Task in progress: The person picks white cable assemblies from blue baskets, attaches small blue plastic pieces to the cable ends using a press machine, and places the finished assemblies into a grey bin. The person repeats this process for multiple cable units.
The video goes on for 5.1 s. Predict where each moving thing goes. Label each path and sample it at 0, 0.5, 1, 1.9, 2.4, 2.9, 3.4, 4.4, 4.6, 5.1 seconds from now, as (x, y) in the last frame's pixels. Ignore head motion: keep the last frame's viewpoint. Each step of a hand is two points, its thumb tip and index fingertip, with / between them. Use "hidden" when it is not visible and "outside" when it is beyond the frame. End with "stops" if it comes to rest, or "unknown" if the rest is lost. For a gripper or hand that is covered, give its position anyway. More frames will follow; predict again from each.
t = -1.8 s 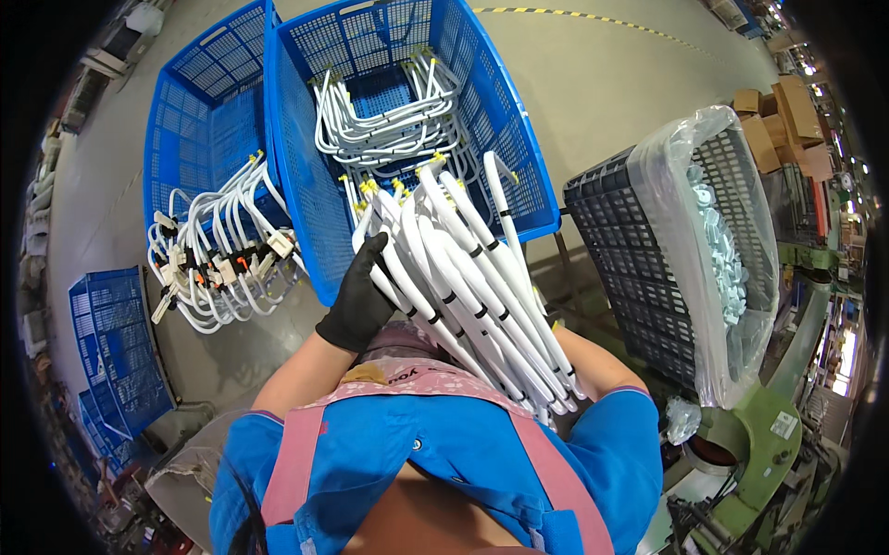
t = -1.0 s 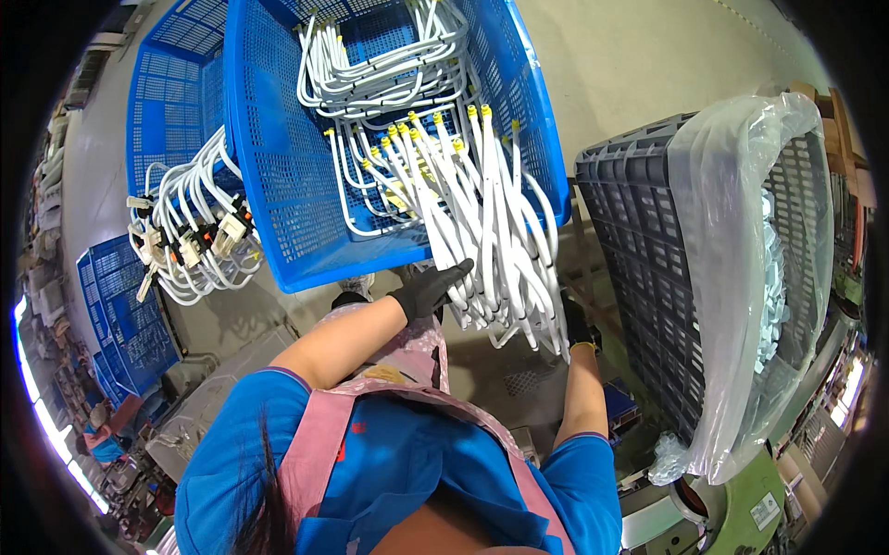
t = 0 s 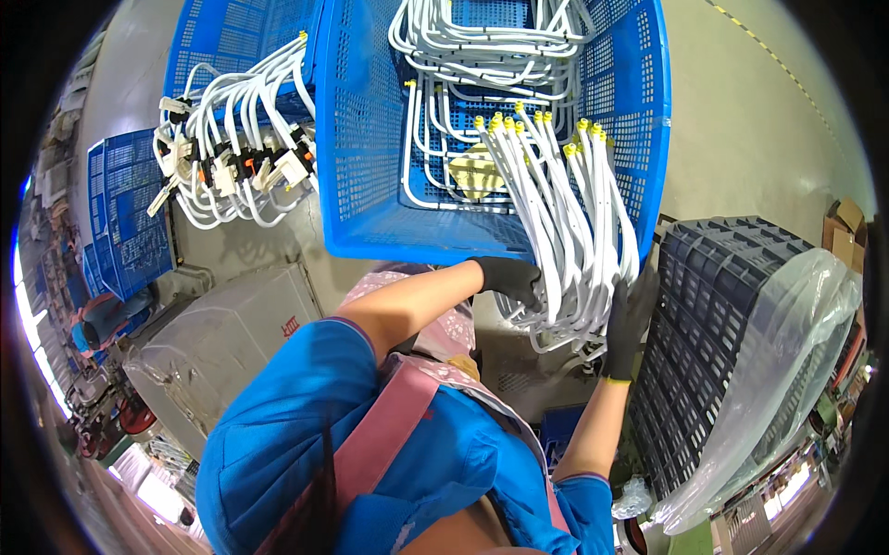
large bundle of white U-shaped tubes: (569, 243) (558, 240) (550, 247) (548, 249) (543, 253) (542, 249) (539, 232) stops
small bundle of white U-shaped tubes: (451, 160) (451, 160) (483, 152) (472, 212) (471, 219) (450, 217) (460, 180) (397, 195) (398, 190) (435, 109)
left hand: (538, 309)/(531, 293) (445, 184)/(444, 179) (490, 146)/(475, 153) (470, 202)/(449, 213) (464, 211)/(441, 221) (447, 232)/(429, 232) (409, 172)/(409, 167) (364, 192)/(370, 189) (360, 219)/(360, 204) (400, 181)/(387, 175)
right hand: (620, 287)/(648, 273) (619, 260)/(650, 245) (619, 255)/(640, 244) (619, 257)/(637, 248) (614, 254)/(641, 250) (610, 245)/(635, 234) (600, 232)/(630, 223) (392, 223)/(398, 188) (397, 217)/(407, 186) (420, 169)/(430, 154)

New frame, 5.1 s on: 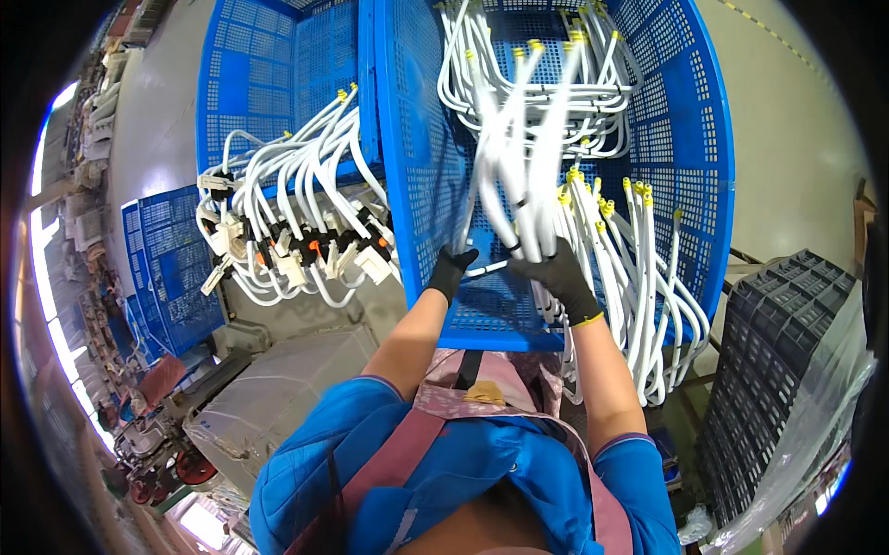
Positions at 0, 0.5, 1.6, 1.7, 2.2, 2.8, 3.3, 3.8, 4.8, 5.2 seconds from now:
small bundle of white U-shaped tubes: (525, 201) (623, 339) (655, 410) (654, 438) (690, 521) outside outside outside (556, 338) (532, 319)
white U-shaped tube with yellow ends: (483, 271) (502, 250) (468, 248) (450, 223) (417, 281) outside outside (510, 439) (522, 360) (493, 326)
left hand: (474, 253)/(456, 243) (484, 260)/(466, 243) (468, 183)/(462, 173) (481, 189)/(479, 167) (418, 252)/(423, 192) outside outside (490, 399)/(500, 410) (501, 369)/(514, 326) (450, 326)/(446, 293)
right hand: (514, 265)/(519, 244) (647, 317)/(657, 282) (705, 436)/(725, 371) (734, 458)/(758, 389) unknown

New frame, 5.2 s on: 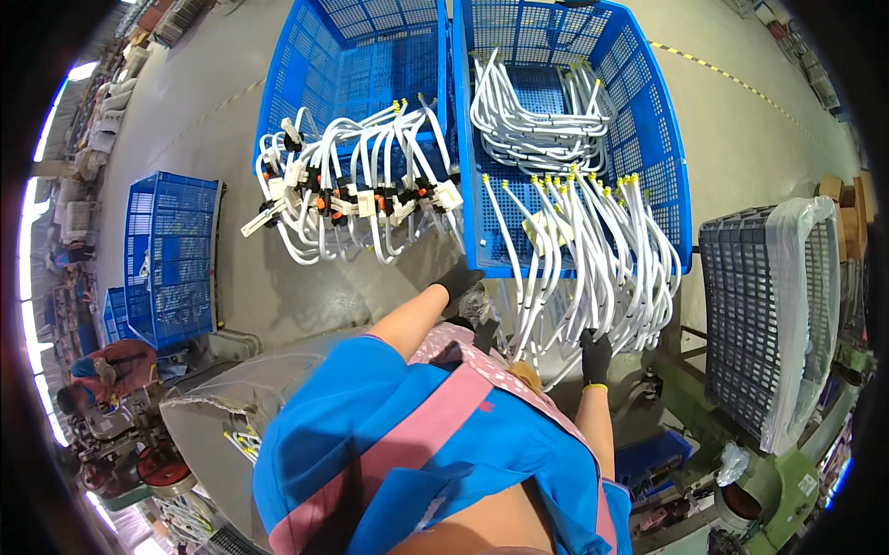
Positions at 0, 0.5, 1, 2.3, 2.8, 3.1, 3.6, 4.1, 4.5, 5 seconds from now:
white U-shaped tube with yellow ends: (590, 340) (591, 356) (587, 411) (638, 429) (653, 457) (646, 474) (634, 495) (615, 549) outside outside
white U-shaped tube with orange and cream fittings: hidden (447, 199) (435, 193) (433, 294) (407, 312) (395, 382) (316, 422) (304, 418) (437, 500) (614, 530)
left hand: (487, 278)/(479, 257) (475, 271)/(471, 266) (427, 152)/(434, 126) (416, 238)/(390, 221) (394, 246)/(389, 243) (395, 308)/(388, 303) (314, 363)/(322, 332) (288, 384)/(302, 347) (449, 520)/(451, 518) (600, 546)/(625, 534)
right hand: (584, 332)/(586, 334) (580, 354)/(582, 353) (567, 413)/(574, 410) (601, 451)/(602, 449) (625, 469)/(622, 468) (629, 477)/(629, 473) (620, 497)/(622, 489) (620, 542)/(621, 547) outside outside

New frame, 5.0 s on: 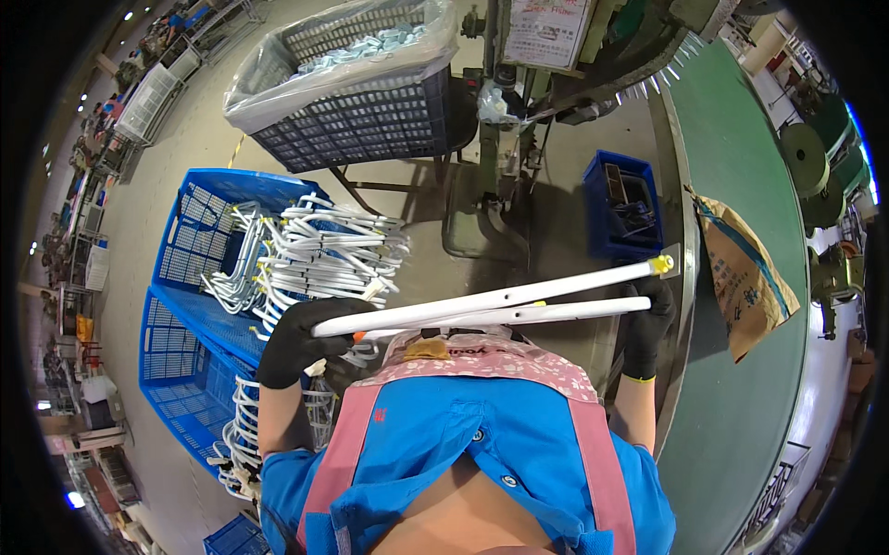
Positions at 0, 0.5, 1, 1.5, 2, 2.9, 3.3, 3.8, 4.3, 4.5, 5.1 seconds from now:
white U-shaped tube with yellow ends: (632, 305) (560, 282) (512, 240) (428, 209) (428, 207) (554, 239) (583, 248) (558, 200) (557, 182) (555, 183) (558, 203)
white U-shaped tube with orange and cream fittings: (333, 330) (410, 223) (422, 179) (426, 174) (415, 170) (428, 190) (465, 213) (426, 173) (418, 150) (419, 152) (421, 163)
small light-blue plastic piece: hidden hidden hidden hidden (377, 52) (481, 103) (519, 148) stops
left hand: (348, 353)/(363, 312) (417, 238)/(436, 218) (383, 54)/(380, 58) (403, 83)/(404, 74) (377, 61)/(381, 60) (490, 124)/(494, 100) (520, 168)/(524, 145) (424, 185)/(424, 176) (422, 155)/(419, 144) (423, 160)/(420, 150) (418, 163)/(424, 161)
right hand: (625, 288)/(637, 296) (566, 276)/(568, 271) (530, 247)/(526, 237) (508, 251)/(510, 246) (504, 235)/(516, 223) (564, 239)/(559, 232) (592, 248)/(586, 238) (568, 196)/(563, 183) (562, 182)/(553, 167) (560, 186)/(551, 173) (562, 204)/(555, 190)

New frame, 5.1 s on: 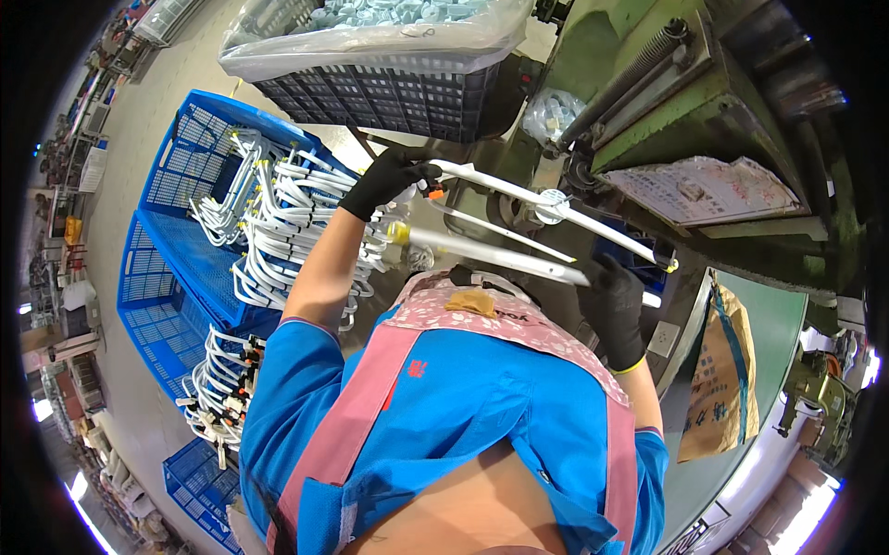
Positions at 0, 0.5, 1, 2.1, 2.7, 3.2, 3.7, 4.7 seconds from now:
white U-shaped tube with yellow ends: (576, 277) (572, 217) (577, 214) (578, 214) (572, 225) (576, 216) (579, 215) (559, 239)
left hand: (434, 170)/(441, 165) (428, 171)/(433, 160) (430, 169)/(437, 157) (432, 171)/(438, 158) (434, 173)/(438, 164) (433, 174)/(439, 162) (434, 173)/(440, 161) (478, 274)/(492, 267)
right hand: (580, 279)/(579, 263) (573, 234)/(574, 208) (581, 228)/(583, 207) (584, 228)/(583, 208) (577, 245)/(575, 224) (587, 239)/(583, 215) (589, 236)/(585, 208) (557, 232)/(572, 215)

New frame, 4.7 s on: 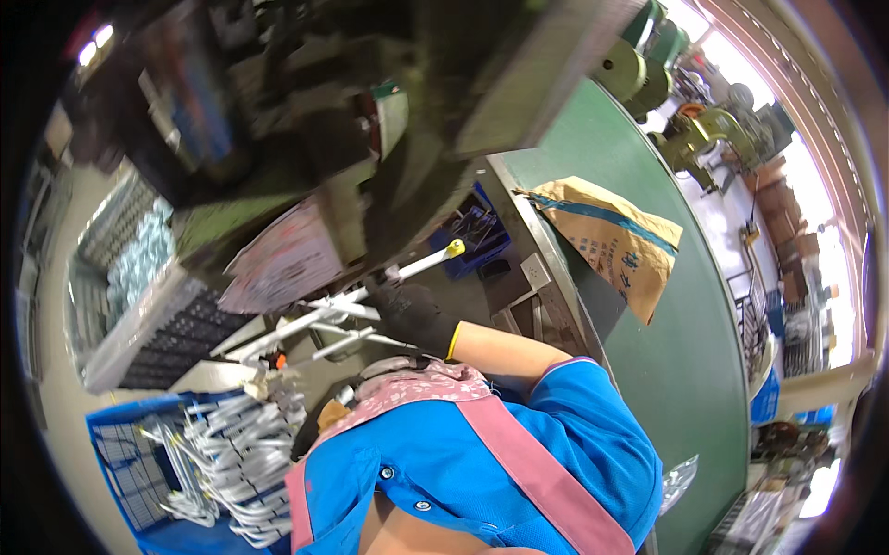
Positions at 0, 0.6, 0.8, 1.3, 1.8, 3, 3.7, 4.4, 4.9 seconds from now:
white U-shaped tube with yellow ends: (372, 314) (354, 310) (350, 309) (370, 308) (376, 308) (384, 285) (380, 277) (438, 336) (405, 365)
white U-shaped tube with orange and cream fittings: (243, 355) (250, 352) (254, 352) (251, 351) (249, 348) (247, 343) (237, 340) (277, 402) (388, 383)
small light-blue plastic piece: hidden (327, 360) (305, 334) (290, 318) hidden (353, 290) (347, 286) hidden hidden
left hand: (350, 392)/(355, 376) (305, 355)/(316, 332) (325, 339)/(304, 315) (312, 324)/(291, 298) (358, 315)/(345, 271) (286, 318)/(287, 300) (280, 313)/(280, 298) (347, 361)/(344, 339) (276, 394)/(271, 391)
right hand: (365, 312)/(364, 288) (355, 314)/(359, 282) (360, 310)/(357, 277) (360, 318)/(365, 291) (384, 310)/(375, 275) (392, 288)/(398, 277) (396, 278)/(401, 255) (428, 417)/(417, 406) (473, 337)/(474, 331)

